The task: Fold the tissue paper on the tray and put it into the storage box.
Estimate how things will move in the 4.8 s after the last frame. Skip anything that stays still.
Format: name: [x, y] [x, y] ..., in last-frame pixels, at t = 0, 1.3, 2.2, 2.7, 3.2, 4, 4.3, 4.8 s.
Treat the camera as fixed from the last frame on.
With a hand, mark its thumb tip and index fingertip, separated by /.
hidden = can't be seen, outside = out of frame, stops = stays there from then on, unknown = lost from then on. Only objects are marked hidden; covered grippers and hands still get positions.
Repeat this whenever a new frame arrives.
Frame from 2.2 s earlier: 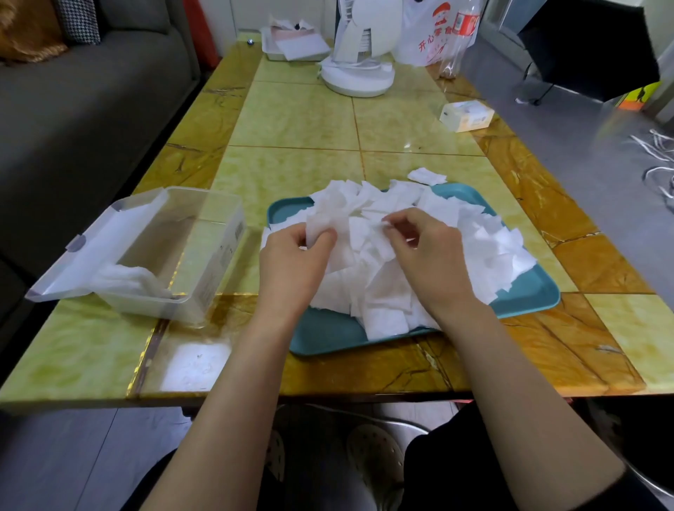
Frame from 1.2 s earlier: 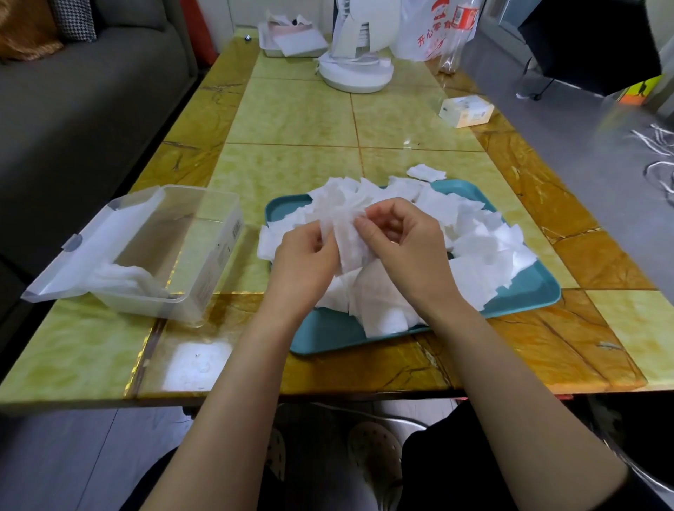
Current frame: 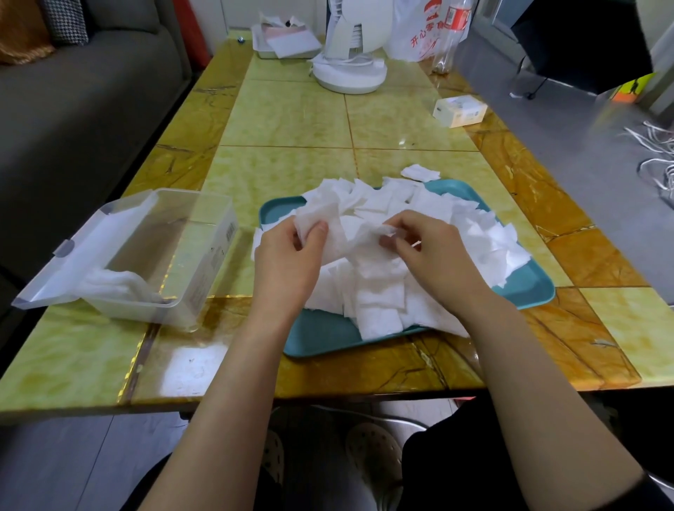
stack of white tissue squares: [321, 227] [340, 236] [324, 227] [345, 246] [337, 234] [267, 274] [235, 279] [142, 235]
white tissue square: [370, 238] [348, 240] [366, 216] [356, 244] hidden hidden hidden hidden
left hand: [324, 212]/[316, 234] [335, 223]/[349, 232] [331, 222]/[326, 251] [340, 217]/[347, 255] [334, 244]/[328, 264] [257, 244]/[258, 259] [141, 275]/[118, 243] [119, 297]/[114, 276]
right hand: [387, 235]/[380, 236] [370, 224]/[361, 215] [376, 211]/[374, 226] [353, 239]/[357, 238] [361, 222]/[358, 208] [271, 260]/[270, 261] [249, 270]/[246, 270] [153, 223]/[158, 218]

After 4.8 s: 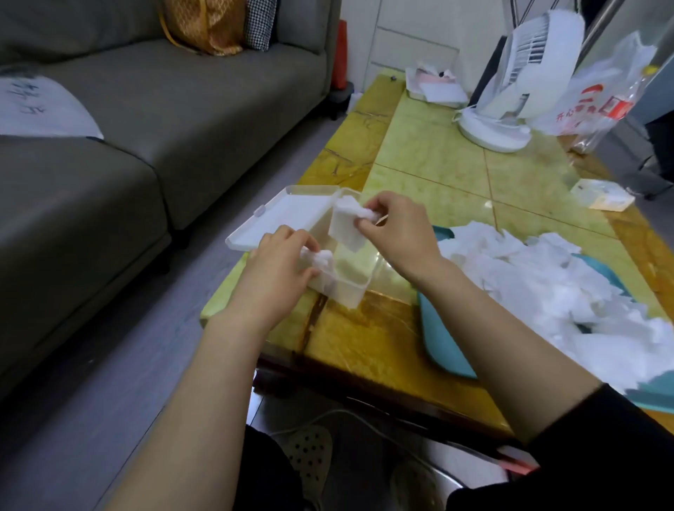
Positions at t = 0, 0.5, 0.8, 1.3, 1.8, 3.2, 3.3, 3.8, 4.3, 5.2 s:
stack of white tissue squares: [349, 222] [322, 254] [323, 260] [322, 256] stops
stack of white tissue squares: hidden hidden hidden hidden hidden [509, 289] [502, 275] [469, 247] [456, 247] [470, 258]
left hand: [317, 265]/[316, 247] [313, 260]/[314, 231] [312, 255]/[320, 232] [368, 250]/[384, 226] [438, 287]/[427, 266] [508, 289]/[505, 280] [510, 263]/[508, 285] [461, 245]/[468, 255] [452, 242]/[460, 249] [467, 253]/[466, 267]
right hand: [361, 216]/[362, 213] [329, 241]/[322, 237] [319, 244]/[322, 246] [455, 249]/[450, 244] [471, 298]/[482, 271] [513, 287]/[500, 285] [517, 273]/[509, 268] [479, 270]/[486, 258] [530, 263]/[515, 267] [526, 261]/[528, 265]

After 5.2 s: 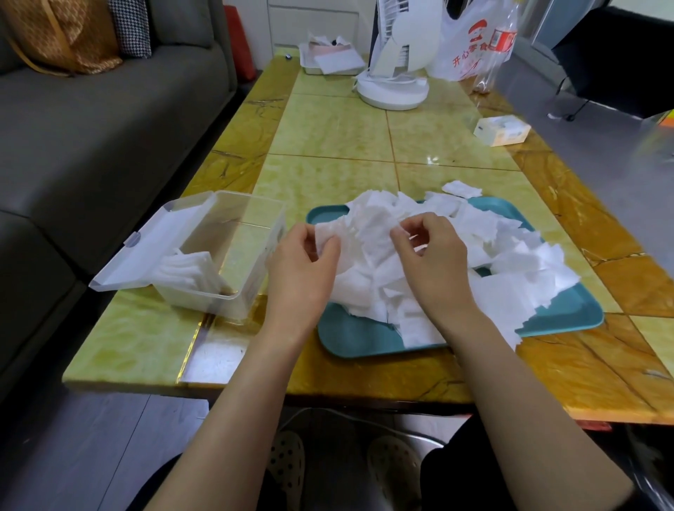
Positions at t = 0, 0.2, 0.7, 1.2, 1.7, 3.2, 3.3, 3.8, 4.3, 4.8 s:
stack of white tissue squares: [332, 238] [326, 237] [336, 237] [334, 234] [360, 239] [312, 224] [305, 224] [306, 226] [309, 229] [316, 231]
white tissue square: [377, 232] [369, 244] hidden hidden hidden hidden hidden hidden hidden hidden
white tissue square: hidden hidden [362, 283] [359, 234] [372, 235] hidden hidden hidden hidden hidden
white tissue square: hidden hidden hidden hidden hidden hidden hidden hidden [374, 251] [368, 236]
left hand: [331, 233]/[327, 249] [327, 233]/[323, 247] [332, 234]/[333, 244] [346, 233]/[343, 242] [358, 234]/[361, 240] [309, 221]/[323, 225] [303, 223]/[317, 226] [304, 225]/[316, 229] [306, 226]/[321, 229] [313, 230]/[318, 239]
right hand: [396, 225]/[399, 228] [387, 223]/[386, 226] [361, 268]/[366, 254] [372, 223]/[361, 224] [384, 227]/[377, 231] [371, 237]/[373, 213] [353, 244]/[348, 222] [344, 254]/[344, 248] [391, 242]/[390, 234] [363, 245]/[378, 230]

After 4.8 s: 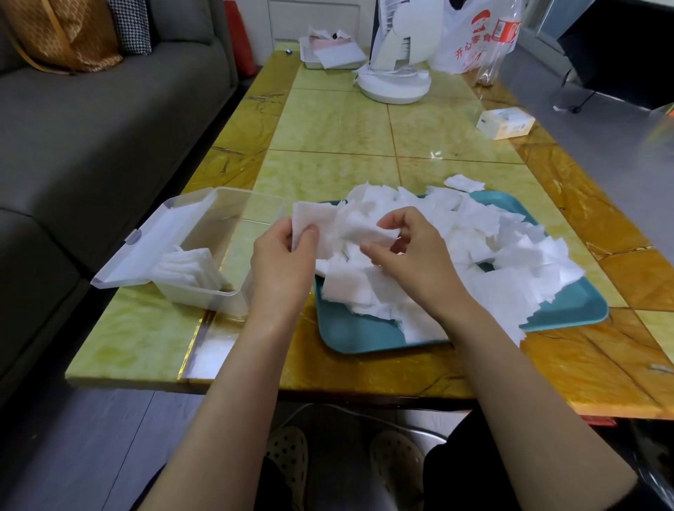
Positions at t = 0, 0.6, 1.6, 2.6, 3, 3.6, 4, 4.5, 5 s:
stack of white tissue squares: [315, 227] [327, 240] [349, 241] [326, 240] [338, 245] [331, 245] [358, 252] [355, 245] [319, 231]
white tissue square: [368, 231] [365, 242] [355, 239] hidden hidden hidden hidden hidden hidden
white tissue square: [348, 284] [348, 284] [348, 284] [364, 339] [377, 259] [386, 250] [369, 256] [361, 247] hidden
white tissue square: hidden hidden hidden hidden hidden hidden hidden [362, 293] [347, 285]
left hand: [312, 226]/[317, 235] [341, 238]/[346, 247] [363, 228]/[372, 244] [326, 230]/[332, 244] [339, 236]/[355, 239] [343, 245]/[350, 234] [370, 245]/[380, 250] [359, 237]/[376, 242] [313, 232]/[331, 229]
right hand: [363, 240]/[378, 225] [347, 255]/[355, 237] [360, 244]/[366, 248] [350, 327]/[354, 326] [376, 244]/[382, 246] [386, 236]/[387, 230] [365, 247]/[372, 237] [366, 231]/[373, 236] [342, 285]/[345, 261]

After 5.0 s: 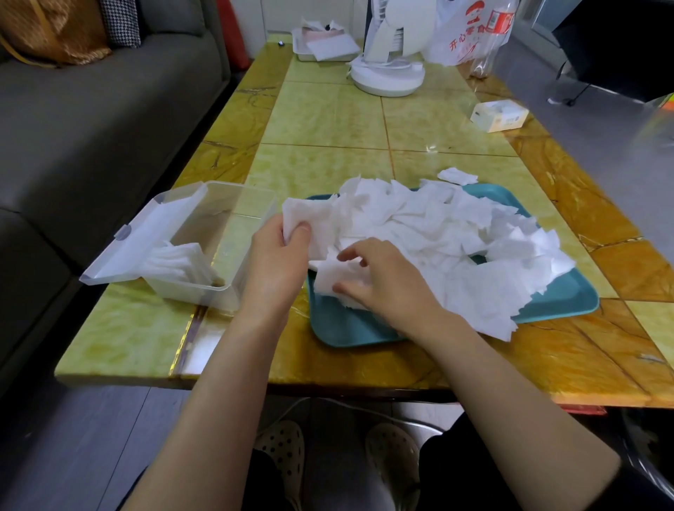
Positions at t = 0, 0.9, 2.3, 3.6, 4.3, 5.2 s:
stack of white tissue squares: [310, 224] [339, 231] [319, 229] [353, 254] [324, 235] [320, 233]
white tissue square: [339, 278] [347, 231] hidden hidden hidden hidden
white tissue square: hidden [360, 289] [352, 281] [364, 258] hidden hidden
left hand: [304, 225]/[322, 222] [329, 231]/[340, 242] [316, 226]/[316, 246] [346, 255]/[352, 267] [316, 231]/[323, 238] [313, 227]/[319, 231]
right hand: [334, 278]/[337, 254] [345, 232]/[347, 240] [364, 279]/[356, 265] [354, 244]/[361, 233] [352, 285]/[354, 265] [345, 288]/[353, 262]

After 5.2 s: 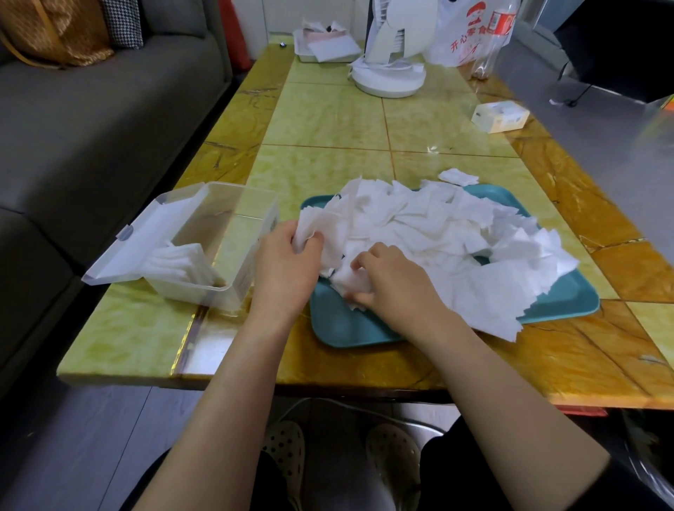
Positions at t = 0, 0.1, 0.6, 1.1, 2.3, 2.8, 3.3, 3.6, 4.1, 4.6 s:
stack of white tissue squares: [320, 234] [320, 233] [314, 234] [317, 228] [314, 222] [328, 225] [327, 226] [320, 222] [331, 221] [340, 222]
white tissue square: [351, 280] [350, 275] [367, 237] [367, 225] [393, 201] [364, 225] [360, 230] [388, 205] [368, 223] [367, 224]
left hand: [313, 228]/[320, 232] [312, 229]/[321, 231] [304, 226]/[311, 237] [314, 225]/[312, 249] [330, 230]/[331, 224] [344, 235]/[348, 229] [350, 235]/[349, 231] [336, 232]/[339, 223] [341, 224]/[345, 214] [359, 222]/[364, 225]
right hand: [345, 289]/[354, 262] [350, 276]/[355, 262] [375, 231]/[376, 235] [380, 216]/[378, 226] [403, 199]/[397, 217] [369, 227]/[370, 225] [354, 228]/[350, 222] [405, 208]/[398, 215] [373, 225]/[377, 219] [369, 220]/[380, 201]

